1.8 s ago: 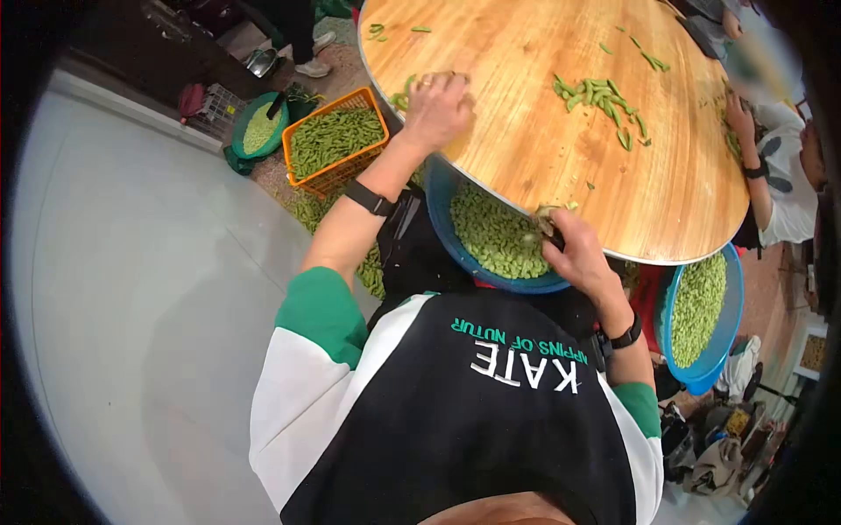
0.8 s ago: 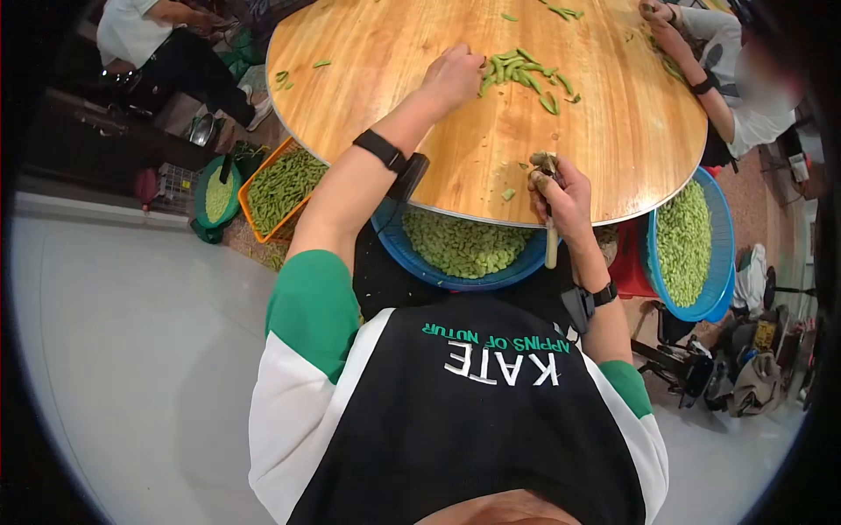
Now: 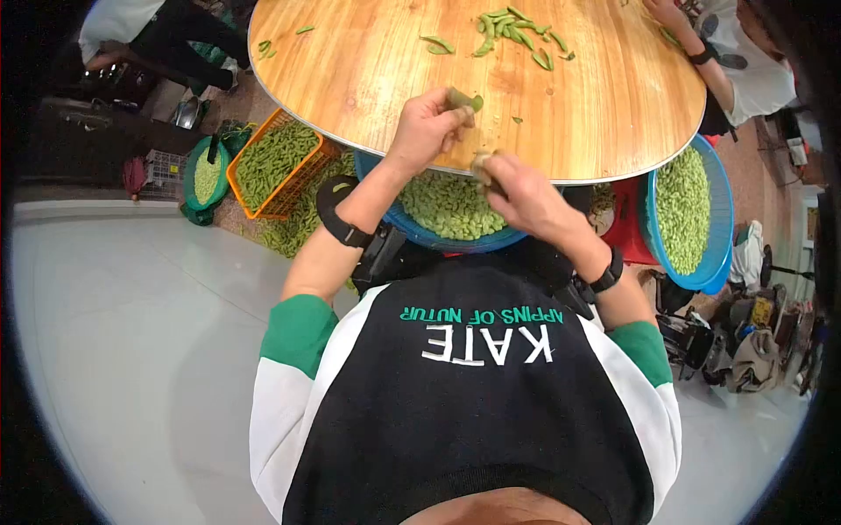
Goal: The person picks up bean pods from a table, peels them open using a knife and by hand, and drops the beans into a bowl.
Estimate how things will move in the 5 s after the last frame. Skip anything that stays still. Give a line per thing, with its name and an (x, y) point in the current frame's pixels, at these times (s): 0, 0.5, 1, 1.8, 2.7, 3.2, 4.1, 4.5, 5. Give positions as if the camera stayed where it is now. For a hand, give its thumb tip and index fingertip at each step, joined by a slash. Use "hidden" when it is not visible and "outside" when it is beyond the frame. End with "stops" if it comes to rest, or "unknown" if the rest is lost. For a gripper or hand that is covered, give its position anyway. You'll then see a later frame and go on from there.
small knife with cream handle: (497, 186) (509, 185) (509, 183) (522, 186) (516, 191) (513, 187) (511, 131) (484, 188) (521, 181)
green bean pod: (472, 102) (485, 113) (482, 113) (493, 117) (493, 110) (484, 120) (463, 127) (392, 123) (317, 126)
left hand: (466, 109)/(469, 110) (474, 120)/(475, 122) (472, 113)/(473, 114) (480, 117)/(487, 119) (482, 112)/(484, 111) (469, 121)/(474, 118) (443, 145)/(443, 132) (284, 101)/(283, 88) (488, 60)/(488, 54)
right hand: (491, 191)/(482, 167) (500, 129)/(482, 125) (492, 133)/(479, 125) (511, 130)/(499, 124) (506, 127)/(490, 107) (495, 130)/(487, 130) (500, 134)/(508, 123) (475, 193)/(465, 169) (509, 131)/(498, 123)

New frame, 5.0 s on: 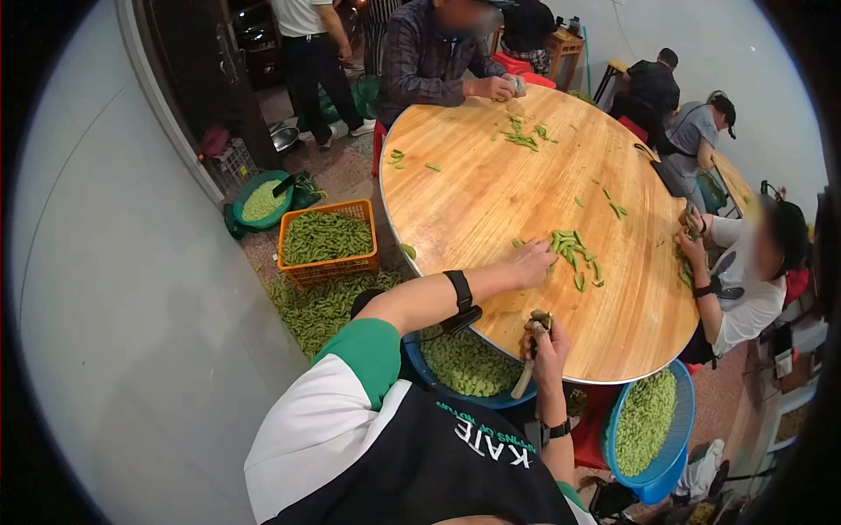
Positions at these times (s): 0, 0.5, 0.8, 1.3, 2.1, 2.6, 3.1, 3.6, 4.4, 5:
small knife with cream handle: (531, 361) (533, 358) (525, 355) (526, 357) (534, 360) (532, 363) (536, 351) (538, 319) (537, 369) (502, 353)
green bean pod: hidden (548, 304) (533, 300) (532, 305) (537, 307) (534, 309) (528, 311) (527, 313) (534, 323) hidden
left hand: (544, 269)/(546, 264) (540, 299)/(538, 298) (527, 307)/(533, 305) (529, 302)/(530, 301) (531, 305)/(535, 308) (527, 310)/(527, 306) (516, 315)/(518, 311) (514, 318)/(513, 314) (490, 371)/(499, 368) (434, 281)/(443, 274)
right hand: (538, 325)/(534, 317) (551, 318)/(546, 305) (540, 317)/(532, 310) (535, 319)/(533, 299) (543, 319)/(537, 308) (542, 319)/(535, 304) (532, 313)/(530, 313) (527, 318)/(536, 316) (541, 330)/(540, 330) (490, 354)/(494, 350)

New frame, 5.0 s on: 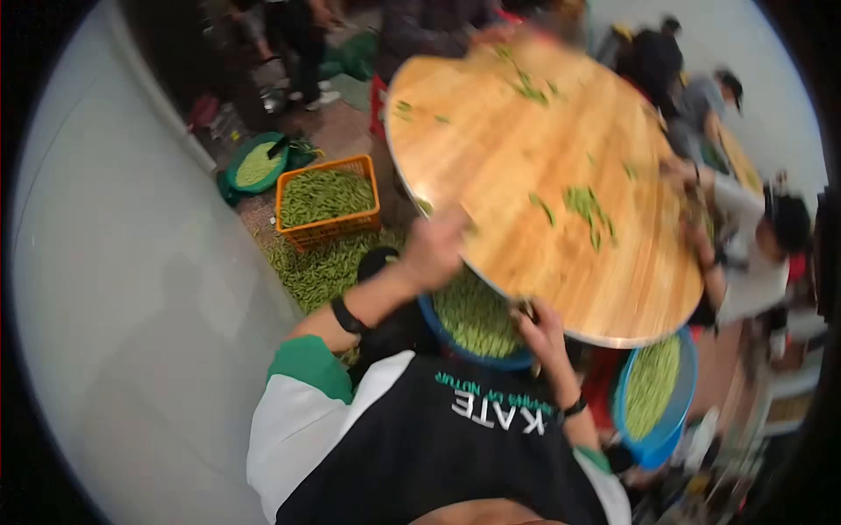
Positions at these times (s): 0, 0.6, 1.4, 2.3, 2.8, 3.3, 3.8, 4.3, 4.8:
small knife with cream handle: (527, 312) (559, 320) (561, 318) (563, 321) (563, 315) (563, 278) (566, 277) (561, 287) (575, 289)
long green bean pod: (547, 210) (552, 217) (564, 263) (568, 263) (563, 263) (552, 273) (551, 270) (556, 275) (568, 275)
left hand: (457, 237)/(467, 229) (553, 212)/(557, 211) (560, 262)/(559, 265) (556, 267)/(556, 264) (557, 259)/(553, 265) (546, 275)/(543, 273) (536, 279)/(539, 267) (544, 282)/(552, 272) (545, 282)/(555, 275)
right hand: (515, 314)/(518, 309) (575, 282)/(569, 268) (573, 279)/(565, 263) (579, 277)/(572, 267) (567, 274)/(564, 268) (553, 278)/(563, 268) (558, 276)/(562, 272) (552, 286)/(561, 283) (568, 285)/(576, 281)

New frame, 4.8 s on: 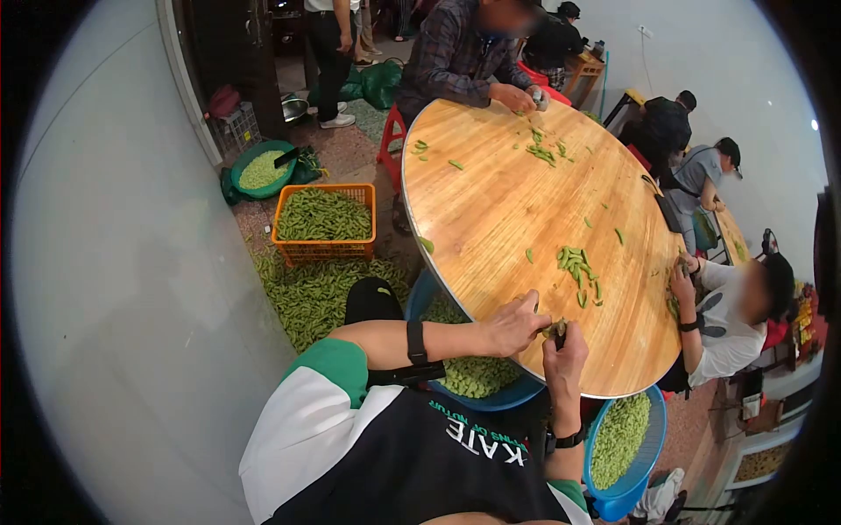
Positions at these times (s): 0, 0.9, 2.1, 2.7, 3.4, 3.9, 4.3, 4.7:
small knife with cream handle: (560, 341) (558, 369) (535, 391) (546, 374) stops
long green bean pod: (555, 328) (544, 338) (526, 360) (509, 359) (422, 220) stops
green bean pod: hidden hidden hidden hidden hidden (571, 249) (567, 248) (568, 276)
left hand: (532, 332)/(542, 326) (530, 345)/(531, 343) (513, 366)/(527, 367) (499, 366)/(510, 362) (564, 272)/(563, 268) (569, 262)/(563, 254) (564, 255)/(558, 249) (566, 281)/(566, 279)
right hand: (553, 337)/(561, 334) (553, 345)/(555, 345) (541, 359)/(538, 352) (563, 341)/(560, 335) (564, 342)/(561, 333) (569, 341)/(564, 327) stops

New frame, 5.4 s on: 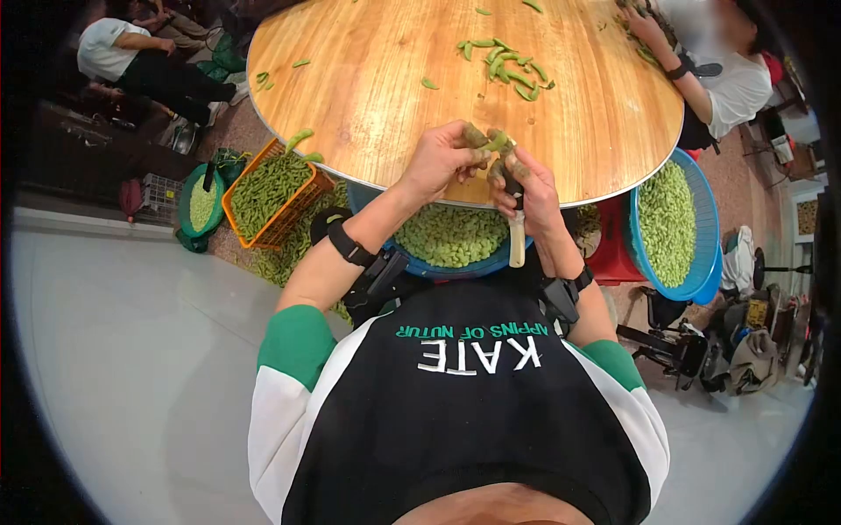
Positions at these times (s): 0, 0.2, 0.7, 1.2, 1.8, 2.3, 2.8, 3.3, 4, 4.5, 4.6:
small knife with cream handle: (516, 215) (515, 216) (519, 224) (510, 215) (511, 196) (516, 199) (521, 223) (508, 235) (509, 227) (508, 221) (512, 207)
green bean pod: (495, 142) (494, 143) (484, 151) (487, 148) (481, 164) (481, 174) (485, 192) (477, 177) (479, 166) stops
left hand: (486, 154)/(484, 145) (479, 149)/(483, 142) (479, 155)/(474, 149) (478, 155)/(480, 164) (472, 171)/(471, 170) (469, 184)/(479, 174) (481, 195)/(488, 197) (475, 174)/(477, 181) (473, 169)/(474, 171) stops
right hand: (513, 160)/(496, 154) (511, 158)/(495, 153) (510, 156)/(494, 152) (495, 162)/(485, 149) (491, 171)/(493, 154) (497, 177)/(499, 163) (494, 201)/(491, 188) (494, 190)/(481, 190) (493, 182)/(475, 177) (489, 179)/(475, 169) (493, 174)/(486, 156)

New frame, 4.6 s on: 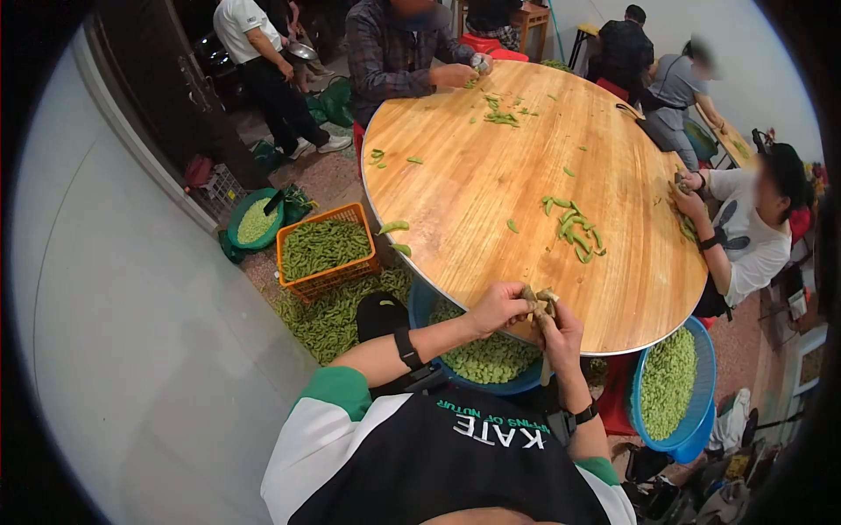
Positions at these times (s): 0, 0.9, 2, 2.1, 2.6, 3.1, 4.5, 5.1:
green bean pod: hidden hidden (555, 286) (556, 286) (556, 287) (553, 298) (529, 286) (536, 302)
left hand: (531, 305)/(533, 308) (554, 241)/(553, 232) (547, 292)/(549, 295) (550, 289)/(553, 293) (545, 286)/(543, 285) (549, 289)/(551, 293) (523, 293)/(524, 298) (528, 305)/(531, 308)
right hand: (542, 315)/(541, 300) (553, 314)/(551, 303) (563, 302)/(554, 289) (562, 302)/(554, 289) (560, 304)/(553, 291) (558, 309)/(553, 291) (527, 332)/(526, 317) (545, 315)/(535, 304)

